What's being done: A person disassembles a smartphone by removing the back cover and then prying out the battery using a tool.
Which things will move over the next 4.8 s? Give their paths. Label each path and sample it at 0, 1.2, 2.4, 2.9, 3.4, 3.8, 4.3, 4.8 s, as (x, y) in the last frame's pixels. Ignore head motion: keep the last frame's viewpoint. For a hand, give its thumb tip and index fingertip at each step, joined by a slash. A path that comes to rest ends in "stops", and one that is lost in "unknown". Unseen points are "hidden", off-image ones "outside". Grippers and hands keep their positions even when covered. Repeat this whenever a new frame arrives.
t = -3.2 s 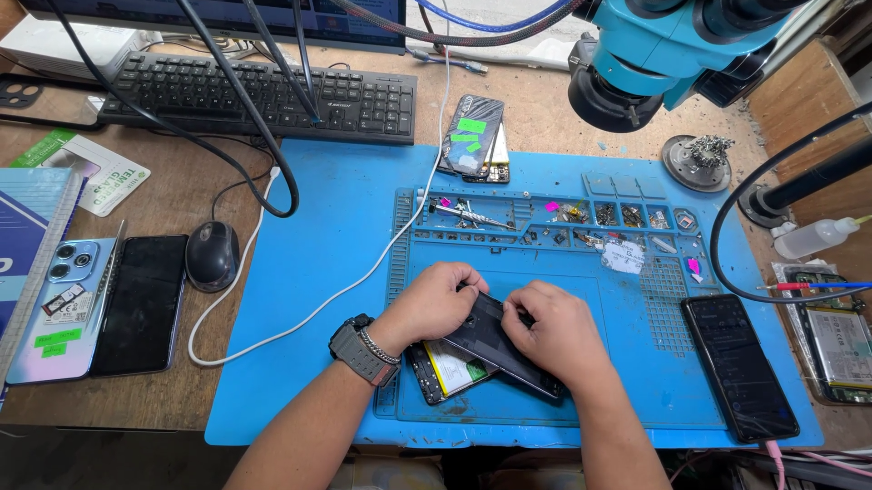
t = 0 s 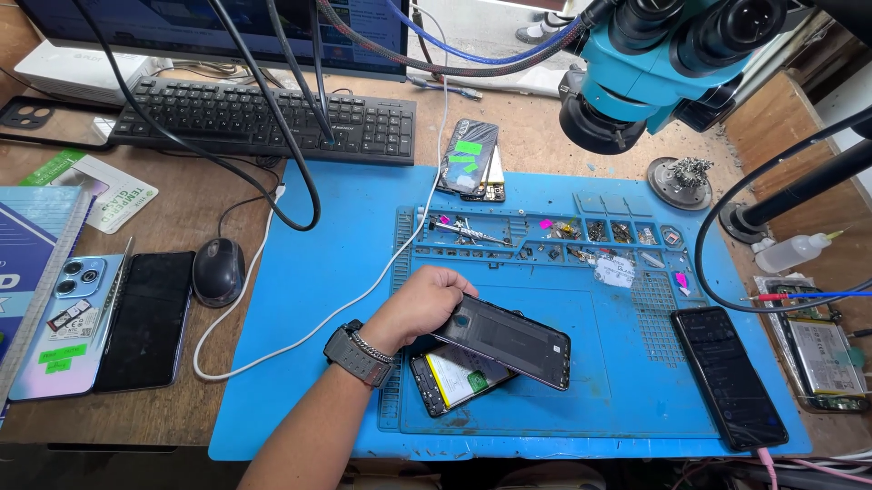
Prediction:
black phone back cover: (504, 340) (506, 314) (499, 331) (510, 328) (505, 335) (511, 333) (555, 290) (604, 299)
left hand: (455, 296)/(478, 301) (472, 294)/(474, 305) (479, 309)/(467, 322) (479, 307)/(474, 320) (480, 312)/(466, 328) (475, 309)/(467, 327) (455, 270)/(460, 281) (472, 299)/(465, 296)
right hand: outside/(827, 317) (552, 327)/(537, 273) (540, 348)/(529, 281) (552, 337)/(533, 277) (544, 351)/(528, 284) (555, 341)/(532, 280) (615, 307)/(592, 254) (629, 337)/(659, 280)

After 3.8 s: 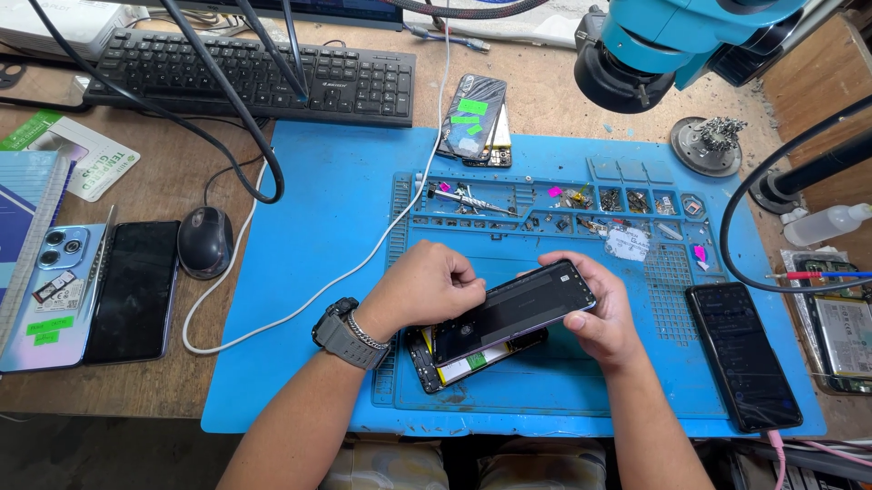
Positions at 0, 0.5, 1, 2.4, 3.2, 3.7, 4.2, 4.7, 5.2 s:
black phone back cover: (514, 310) (564, 265) (617, 273) (582, 259) (583, 260) (584, 258) (583, 260) (584, 259) (593, 263)
left hand: (475, 284)/(466, 303) (455, 242)/(460, 253) (472, 274)/(466, 269) (470, 269)/(463, 267) stops
right hand: (560, 321)/(538, 254) (629, 284)/(606, 225) (641, 315)/(679, 254) (589, 233)/(585, 223) (618, 240)/(612, 231) (610, 241)/(608, 229) stops

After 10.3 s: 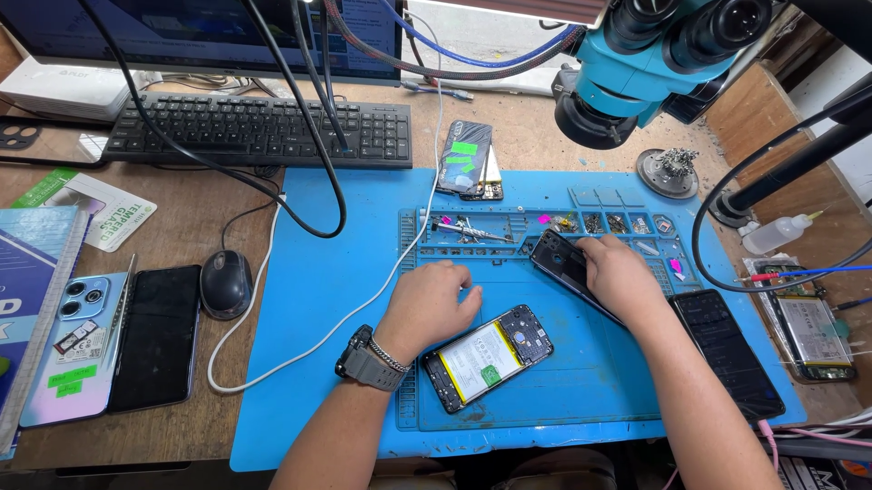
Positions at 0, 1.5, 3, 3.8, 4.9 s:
opened smartphone with exposed battery: (486, 358) (486, 358) (486, 358) (523, 351) (501, 359)
left hand: (478, 289)/(468, 289) (477, 290)/(467, 290) (477, 291)/(467, 290) (537, 350)/(557, 387) unknown
right hand: (591, 256)/(579, 246) (590, 259)/(596, 259) (592, 262)/(593, 245) (603, 330)/(599, 327) (603, 335)/(603, 329)

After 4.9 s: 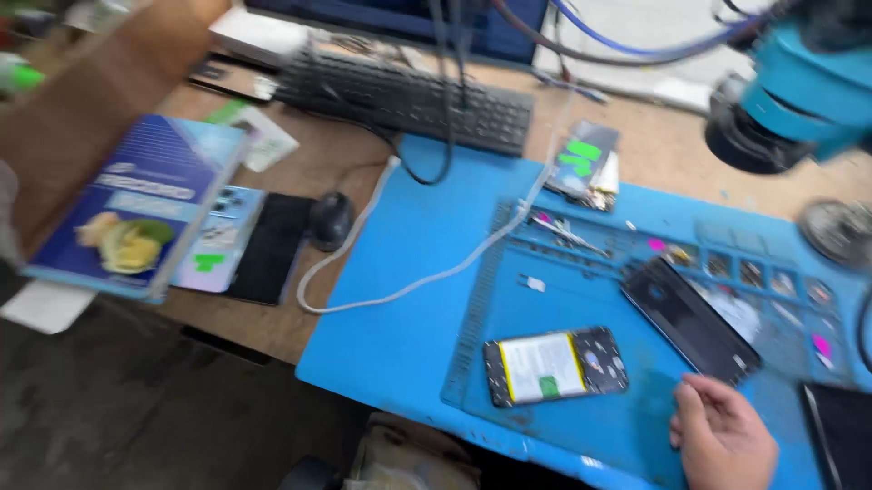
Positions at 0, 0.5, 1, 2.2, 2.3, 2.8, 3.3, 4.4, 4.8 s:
opened smartphone with exposed battery: (555, 366) (555, 366) (555, 366) (552, 363) (559, 362) (574, 322) (575, 342) (555, 358) (553, 350)
right hand: (679, 378)/(681, 372) (665, 372)/(670, 365) (668, 375)/(667, 368) (660, 375)/(657, 367) (659, 374)/(655, 366) (572, 393)/(571, 361) (634, 416)/(604, 376) (573, 416)/(617, 363) (566, 409)/(615, 363)

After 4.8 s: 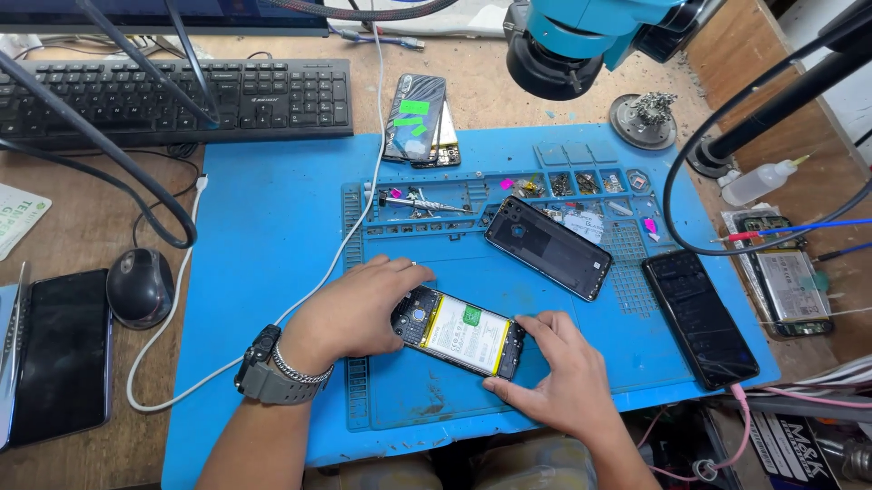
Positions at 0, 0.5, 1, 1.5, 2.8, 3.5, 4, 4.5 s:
silver precision screwdriver: (424, 204) (424, 204) (420, 203) (427, 199) (578, 259) (571, 308) (570, 314) (525, 320)
left hand: (398, 340)/(432, 280) (427, 366)/(445, 295) (449, 378)/(464, 313) (450, 378)/(464, 312) (449, 375)/(454, 312) (479, 385)/(478, 320) (483, 389)/(479, 323) (482, 394)/(479, 328)
right hand: (488, 380)/(517, 316) (497, 274)/(500, 250) (448, 205)/(444, 206) (443, 194)/(440, 189) (561, 274)/(640, 205) (544, 314)/(626, 284) (545, 319)/(624, 291) (513, 332)/(535, 294)

